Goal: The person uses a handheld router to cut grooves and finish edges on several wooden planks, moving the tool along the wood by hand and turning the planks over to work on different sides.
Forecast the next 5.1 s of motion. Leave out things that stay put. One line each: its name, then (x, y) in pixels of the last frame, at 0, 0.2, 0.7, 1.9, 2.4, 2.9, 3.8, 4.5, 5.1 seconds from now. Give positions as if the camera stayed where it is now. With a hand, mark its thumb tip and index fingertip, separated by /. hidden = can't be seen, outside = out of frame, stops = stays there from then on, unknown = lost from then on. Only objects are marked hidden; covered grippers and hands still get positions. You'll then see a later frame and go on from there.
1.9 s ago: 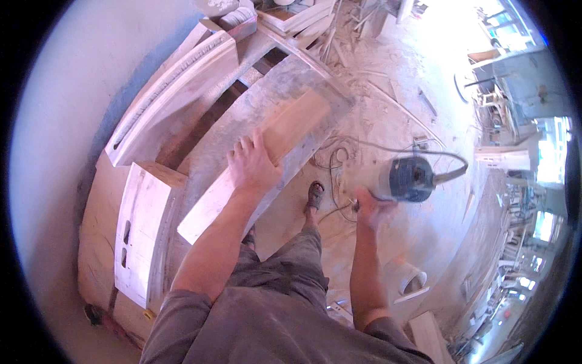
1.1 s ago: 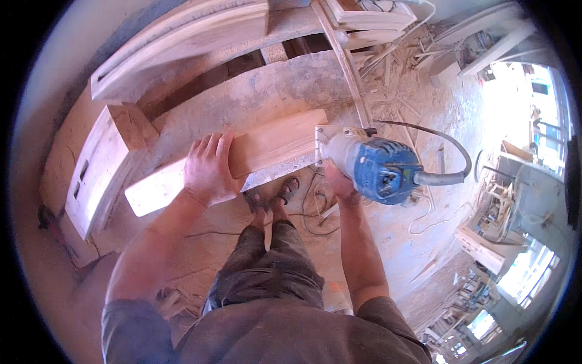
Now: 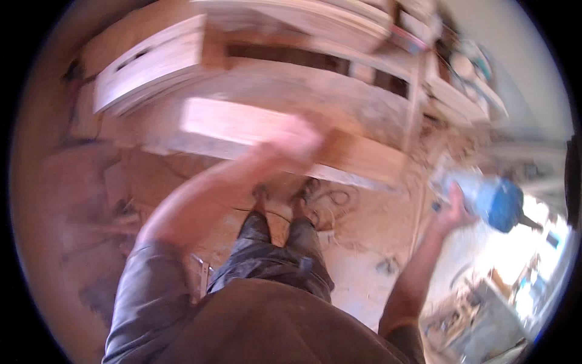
blue and silver handheld router: (482, 197) (481, 196) (270, 80) (229, 84) (219, 171) (484, 214) (404, 293) (386, 304) (395, 297)
curved wooden plank with dark stains: (293, 141) (320, 139) (313, 138) (315, 130) (309, 125) (326, 141) (332, 119) (341, 71) (335, 68)
left hand: (306, 154)/(316, 133) (359, 173)/(376, 145) (293, 144)/(306, 119) (293, 140)/(312, 117) (283, 150)/(299, 127) (320, 156)/(328, 127) (311, 121)/(332, 98) (321, 76)/(329, 43) (300, 92)/(309, 58)
right hand: (454, 181)/(480, 179) (448, 179)/(479, 172) (222, 113)/(260, 56) (208, 121)/(208, 91) (201, 190)/(204, 137) (442, 211)/(475, 190) (383, 282)/(405, 280) (364, 291)/(386, 293) (377, 286)/(388, 279)

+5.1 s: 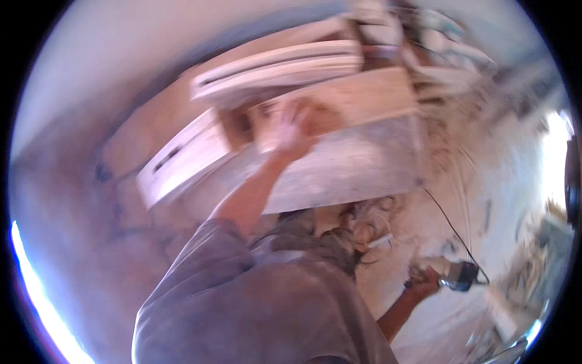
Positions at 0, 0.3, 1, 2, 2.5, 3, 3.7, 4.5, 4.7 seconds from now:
blue and silver handheld router: (449, 274) (461, 254) (436, 231) (452, 222) (441, 208) (449, 200) (455, 176) (452, 144) (456, 145)
curved wooden plank with two slots: (182, 157) (182, 157) (195, 158) (366, 178) (363, 178) (365, 178) (363, 181) (345, 177) (346, 178)
left hand: (314, 138)/(308, 109) (237, 170)/(221, 136) (187, 187)/(184, 148) (356, 177)/(355, 154) (358, 177)/(355, 154) (359, 180)/(355, 158) (358, 176)/(355, 157) (275, 181)/(254, 176) (266, 183)/(251, 182)
right hand: (430, 269)/(440, 260) (445, 252)/(453, 240) (409, 240)/(419, 233) (427, 217)/(446, 210) (412, 200)/(429, 188) (416, 190)/(434, 177) (420, 175)/(436, 161) (425, 149)/(446, 131) (427, 152)/(446, 131)

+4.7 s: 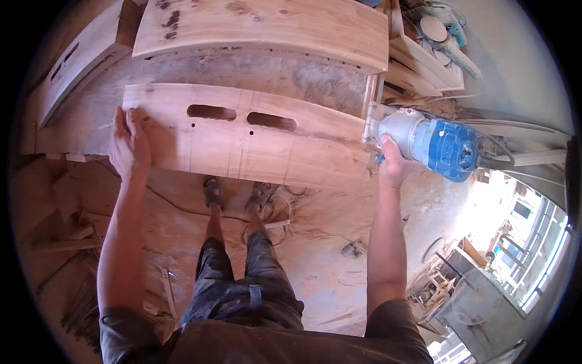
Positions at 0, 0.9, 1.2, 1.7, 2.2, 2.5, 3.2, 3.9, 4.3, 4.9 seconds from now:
blue and silver handheld router: (431, 143) (421, 142) (396, 133) (327, 85) (199, 41) (151, 50) (369, 281) (198, 225) (121, 199) (150, 207)
curved wooden plank with two slots: (247, 134) (245, 139) (249, 142) (220, 120) (161, 105) (181, 105) (248, 132) (234, 131) (234, 131) (230, 129)
left hand: (130, 110)/(118, 108) (127, 117)/(120, 111) (130, 119)/(124, 114) (143, 123)/(128, 107) (144, 119)/(112, 110) (143, 120)/(108, 114) (170, 99)/(177, 80) (184, 91)/(181, 83) (187, 90)/(183, 84) (183, 94)/(178, 88)
right hand: (385, 135)/(422, 121) (368, 139)/(408, 114) (337, 134)/(374, 102) (268, 103)/(307, 55) (174, 84)/(163, 49) (131, 85)/(130, 65) (345, 260)/(371, 269) (172, 173)/(205, 199) (130, 172)/(148, 169) (139, 152)/(157, 159)

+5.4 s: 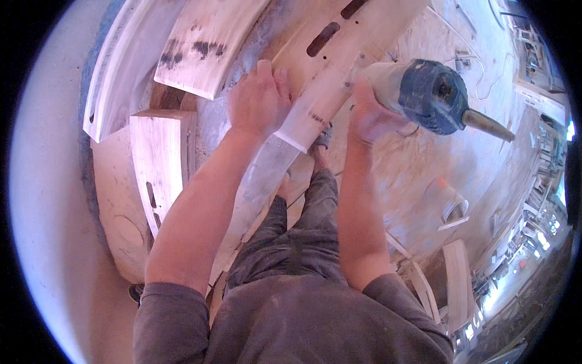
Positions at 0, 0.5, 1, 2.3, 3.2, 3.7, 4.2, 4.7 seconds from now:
blue and silver handheld router: (416, 93) (457, 23) (453, 8) (359, 131) (472, 6) (479, 22) outside hidden
curved wooden plank with two slots: (344, 44) (338, 46) (324, 43) (340, 36) (345, 31) (343, 11) outside outside
left hand: (282, 70)/(269, 76) (273, 79)/(262, 80) (261, 86)/(254, 83) (270, 79)/(261, 80) (317, 88)/(298, 57) (340, 61)/(318, 21) (325, 28)/outside (352, 2)/outside
right hand: (363, 74)/(410, 71) (414, 8)/(459, 21) (418, 0)/(460, 11) (371, 111)/(357, 101) outside/(464, 3) (455, 19)/(468, 18) (455, 1)/outside outside

